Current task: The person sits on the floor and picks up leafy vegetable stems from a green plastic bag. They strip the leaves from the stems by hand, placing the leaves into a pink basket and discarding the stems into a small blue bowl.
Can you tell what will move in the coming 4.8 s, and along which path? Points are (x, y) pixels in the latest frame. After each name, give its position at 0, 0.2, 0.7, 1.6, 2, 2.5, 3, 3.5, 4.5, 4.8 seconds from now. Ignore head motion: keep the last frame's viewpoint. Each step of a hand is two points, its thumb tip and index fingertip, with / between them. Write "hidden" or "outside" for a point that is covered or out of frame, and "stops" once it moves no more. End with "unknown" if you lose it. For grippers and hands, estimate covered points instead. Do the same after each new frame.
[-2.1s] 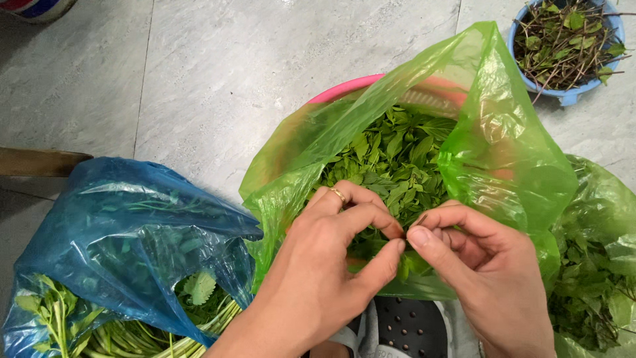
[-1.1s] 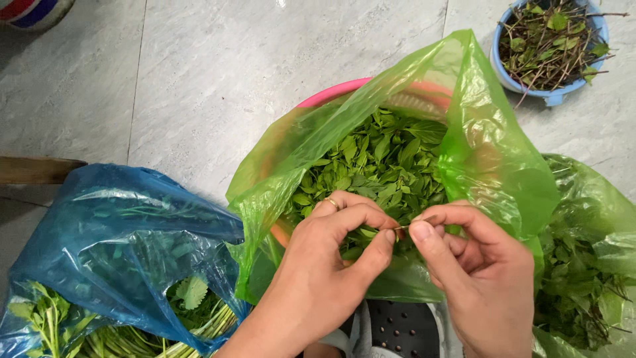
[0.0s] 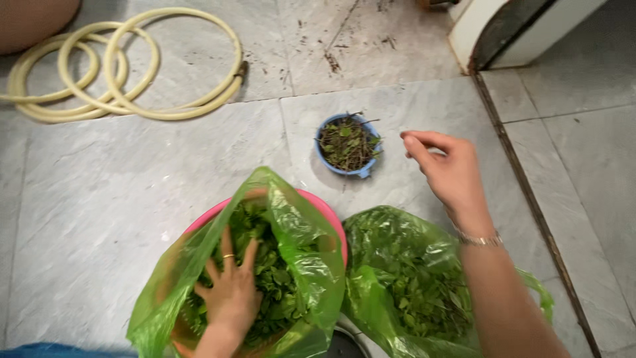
leafy stem with long brown stalk: hidden hidden (458, 289) (510, 263) (334, 294) (266, 322) (275, 312) (279, 314) (286, 326) (287, 325)
left hand: (253, 299)/(257, 239) (270, 309)/(257, 245) (236, 299)/(244, 253) (275, 282)/(270, 277) (246, 295)/(239, 263) (246, 338)/(241, 325) (254, 324)/(251, 314) (256, 324)/(250, 320) (264, 315)/(263, 308) (273, 311)/(265, 300)
right hand: (405, 144)/(400, 142) (455, 205)/(448, 204) (466, 301)/(466, 285) (565, 295)/(556, 287) (374, 292)/(371, 285) (286, 321)/(284, 316) (294, 300)/(285, 301) (299, 301)/(294, 298) (316, 293)/(308, 292) (308, 308)/(303, 304)

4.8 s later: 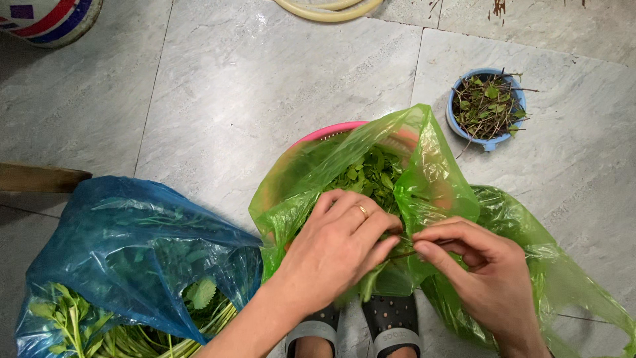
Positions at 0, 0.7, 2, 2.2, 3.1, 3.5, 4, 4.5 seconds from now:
leafy stem with long brown stalk: (400, 255) (400, 251) (413, 246) (414, 245) (427, 237) stops
left hand: (397, 238)/(393, 226) (383, 232)/(384, 228) (399, 245)/(401, 232) (396, 244)/(401, 233) (389, 241)/(387, 219) (394, 243)/(391, 232) (382, 231)/(381, 201) (381, 222)/(384, 219)
right hand: (419, 249)/(416, 243) (418, 252)/(414, 243) (429, 255)/(440, 231) (427, 256)/(437, 233) (450, 242)/(460, 212) (422, 245)/(417, 219) (420, 243)/(424, 244) (421, 244)/(421, 242)

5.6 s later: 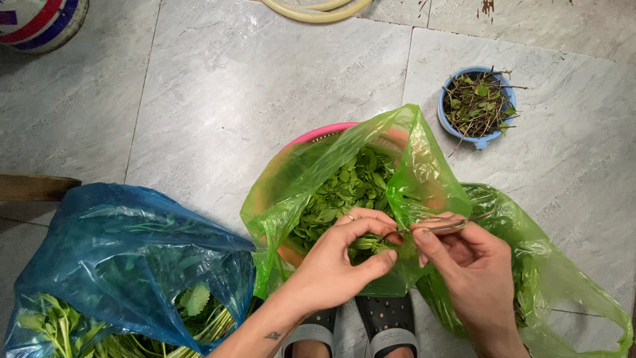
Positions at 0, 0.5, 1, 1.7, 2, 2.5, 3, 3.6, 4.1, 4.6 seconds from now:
leafy stem with long brown stalk: (412, 232) (411, 233) (428, 219) (417, 229) (417, 229) (422, 220) (429, 216) (429, 216) (431, 218) hidden
left hand: (392, 255)/(397, 243) (392, 246)/(392, 241) (396, 252)/(392, 209) (391, 254)/(389, 251) (380, 232)/(377, 231) (390, 250)/(386, 244) (376, 230)/(375, 231) (382, 242)/(391, 230) (386, 241)/(388, 238) (339, 220)/(354, 213)
right hand: (418, 235)/(417, 229) (411, 240)/(408, 232) (439, 221)/(438, 229) (405, 243)/(411, 244) (407, 240)/(412, 244) (402, 241)/(407, 247) (411, 236)/(418, 242) (411, 234)/(418, 241) (407, 240)/(413, 246) (494, 142)/(494, 149)

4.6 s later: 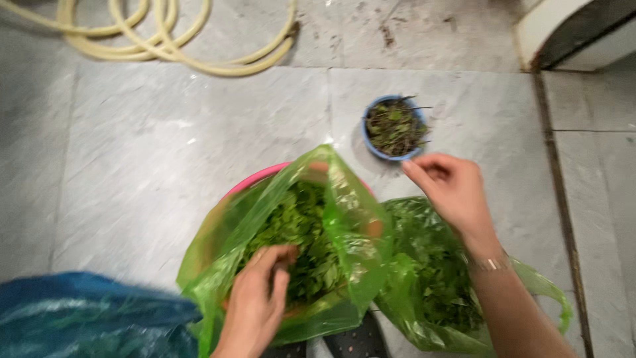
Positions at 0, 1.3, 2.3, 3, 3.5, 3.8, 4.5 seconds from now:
branched leafy stem: hidden (466, 301) (498, 284) (344, 306) (329, 302) (333, 297) (334, 299)
left hand: (281, 267)/(297, 256) (285, 274)/(294, 267) (295, 266)/(294, 263) (335, 298)/(336, 286) (315, 283)/(317, 282) (291, 266)/(306, 254) (323, 287)/(327, 291)
right hand: (403, 166)/(406, 172) (486, 316)/(485, 320) (542, 299)/(534, 295) (358, 291)/(358, 296) (344, 286)/(348, 290) (349, 276)/(355, 283) (343, 275)/(350, 281)

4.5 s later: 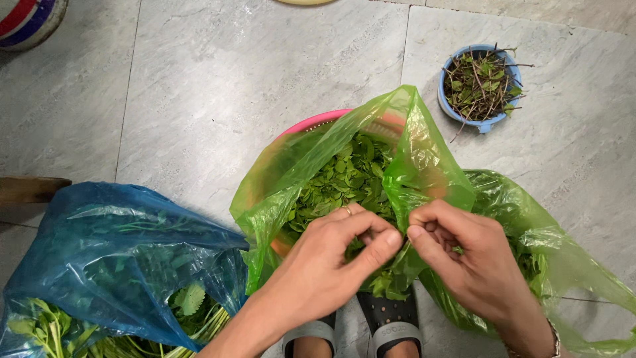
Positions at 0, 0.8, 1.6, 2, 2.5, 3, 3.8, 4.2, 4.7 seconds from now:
branched leafy stem: (399, 255) (391, 245) (393, 237) (392, 247) (391, 248) (399, 246) (394, 242) (399, 232) (397, 228)
left hand: (396, 239)/(394, 245) (379, 251)/(375, 249) (381, 247)/(380, 241) (380, 237)/(375, 240) (368, 230)/(373, 227) (355, 214)/(359, 189) (363, 218)/(370, 219) (389, 251)/(380, 227) (370, 229)/(371, 225)
right hand: (410, 232)/(416, 240) (399, 234)/(403, 242) (415, 220)/(417, 234) (399, 236)/(400, 235) (408, 240)/(403, 245) (425, 230)/(415, 231) (425, 229)/(415, 227) (423, 223)/(416, 221) (420, 222)/(414, 222)

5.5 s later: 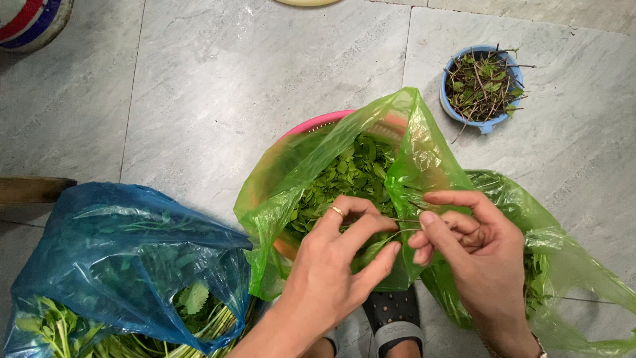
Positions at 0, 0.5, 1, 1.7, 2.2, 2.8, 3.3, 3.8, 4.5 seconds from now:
branched leafy stem: (402, 228) (398, 231) (392, 236) (398, 238) (397, 241) (400, 235) (396, 233) (396, 233) (403, 232)
left hand: (394, 246)/(394, 226) (379, 235)/(380, 244) (365, 233)/(370, 234) (373, 244)/(377, 240) (376, 246)/(378, 243) (361, 226)/(364, 208) (379, 257)/(382, 249) (375, 251)/(373, 246) (357, 223)/(365, 216)
right hand: (423, 217)/(424, 202) (407, 243)/(411, 232) (400, 245)/(407, 246) (419, 241)/(416, 228) (398, 245)/(398, 244) (399, 238)/(404, 246) (396, 239)/(402, 253) (396, 238)/(405, 255) (406, 232)/(409, 240)

